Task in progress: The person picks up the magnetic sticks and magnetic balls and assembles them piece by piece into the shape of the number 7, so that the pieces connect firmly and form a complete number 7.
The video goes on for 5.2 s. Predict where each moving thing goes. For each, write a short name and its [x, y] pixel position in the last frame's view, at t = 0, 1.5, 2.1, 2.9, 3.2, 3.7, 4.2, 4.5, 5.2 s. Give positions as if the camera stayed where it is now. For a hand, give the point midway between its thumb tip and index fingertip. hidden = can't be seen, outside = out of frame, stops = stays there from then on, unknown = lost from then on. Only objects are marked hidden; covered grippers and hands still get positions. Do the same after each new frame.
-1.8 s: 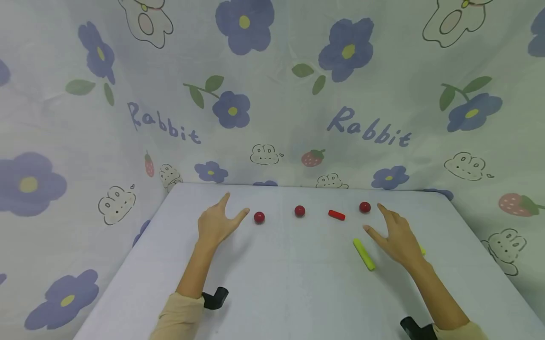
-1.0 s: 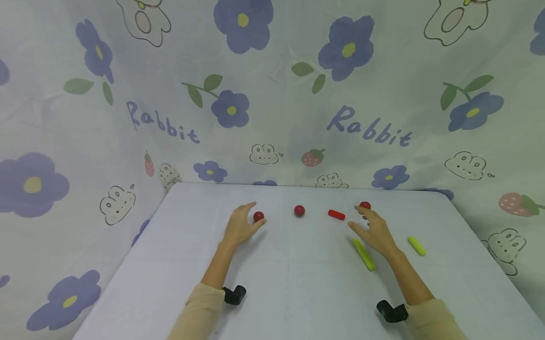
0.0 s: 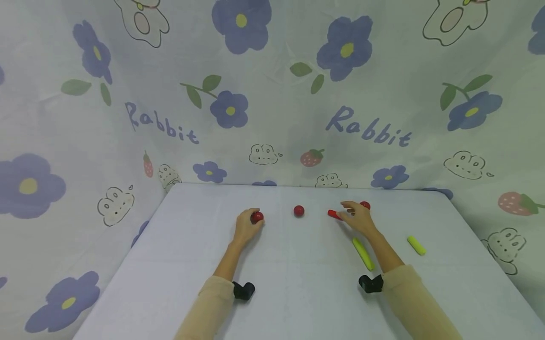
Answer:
red magnetic ball: [257, 217] [268, 222] [271, 224] [278, 228] [279, 230] [281, 230] [283, 232] stops
red magnetic stick: [336, 214] [337, 212] [328, 215] [316, 222] [312, 225] [307, 229] [304, 230] [303, 231] [300, 232]
left hand: [256, 217] [264, 223] [267, 226] [274, 229] [276, 231] [278, 232] [280, 233] stops
right hand: [337, 210] [332, 214] [323, 217] [312, 224] [308, 227] [302, 232] [299, 233] stops

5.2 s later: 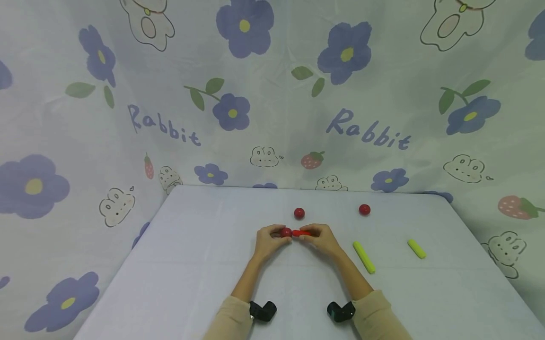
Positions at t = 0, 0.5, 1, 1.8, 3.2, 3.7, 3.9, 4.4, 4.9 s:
right hand: [297, 236] [296, 236] [298, 236] [310, 229] [369, 207] [369, 208] [367, 208] [363, 208] [359, 210]

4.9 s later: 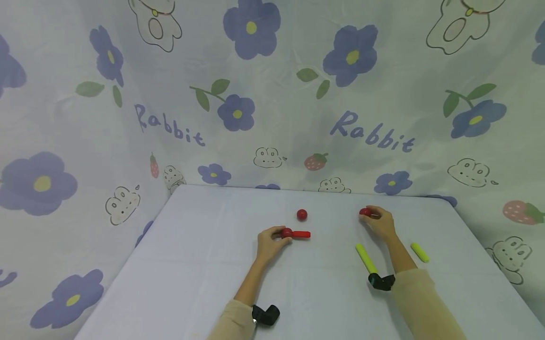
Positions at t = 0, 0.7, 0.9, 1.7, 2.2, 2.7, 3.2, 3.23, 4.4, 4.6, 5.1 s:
red magnetic ball: [364, 212] [356, 216] [352, 216] [340, 221] [333, 227] [326, 232] [321, 234] [321, 234] [317, 235] stops
right hand: [363, 213] [353, 215] [349, 216] [337, 222] [330, 228] [322, 234] [316, 235] stops

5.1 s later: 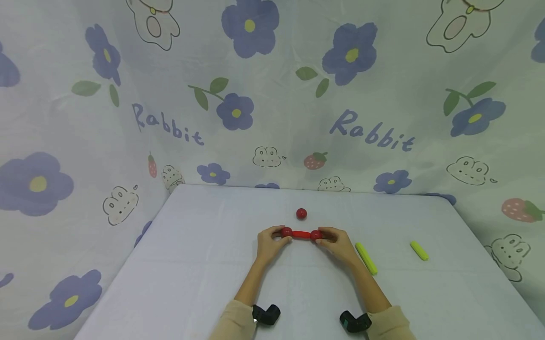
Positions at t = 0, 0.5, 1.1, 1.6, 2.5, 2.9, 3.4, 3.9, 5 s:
long yellow magnetic stick: [366, 258] [366, 258] [366, 258] [366, 258] [366, 258] [364, 258] [359, 257] [352, 257] [330, 257]
right hand: [314, 237] [315, 237] [327, 236] [349, 237] [362, 255] [360, 260] [354, 255] [345, 254] [326, 256]

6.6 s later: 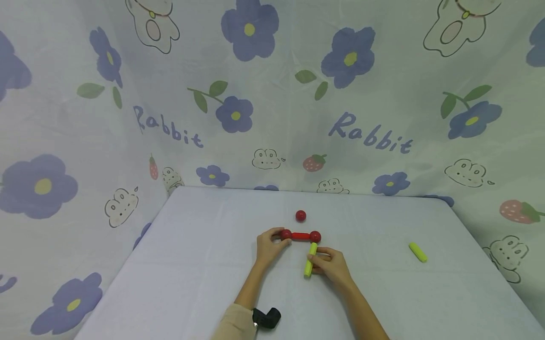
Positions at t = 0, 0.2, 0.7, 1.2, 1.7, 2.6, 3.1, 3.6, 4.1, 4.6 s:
left hand: [283, 236] [283, 236] [283, 237] [283, 236] [281, 236] [277, 233] [272, 233] [291, 247] [297, 254] [300, 255]

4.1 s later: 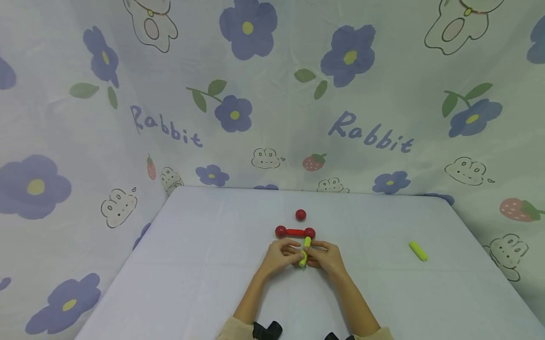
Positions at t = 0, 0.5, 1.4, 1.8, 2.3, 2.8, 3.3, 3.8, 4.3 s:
short yellow magnetic stick: [418, 250] [418, 250] [418, 250] [418, 250] [418, 250] [418, 250] [417, 250] [414, 248] [400, 250]
right hand: [303, 248] [303, 249] [309, 250] [346, 248] [401, 248] [416, 248] [417, 252] [415, 252] [399, 251]

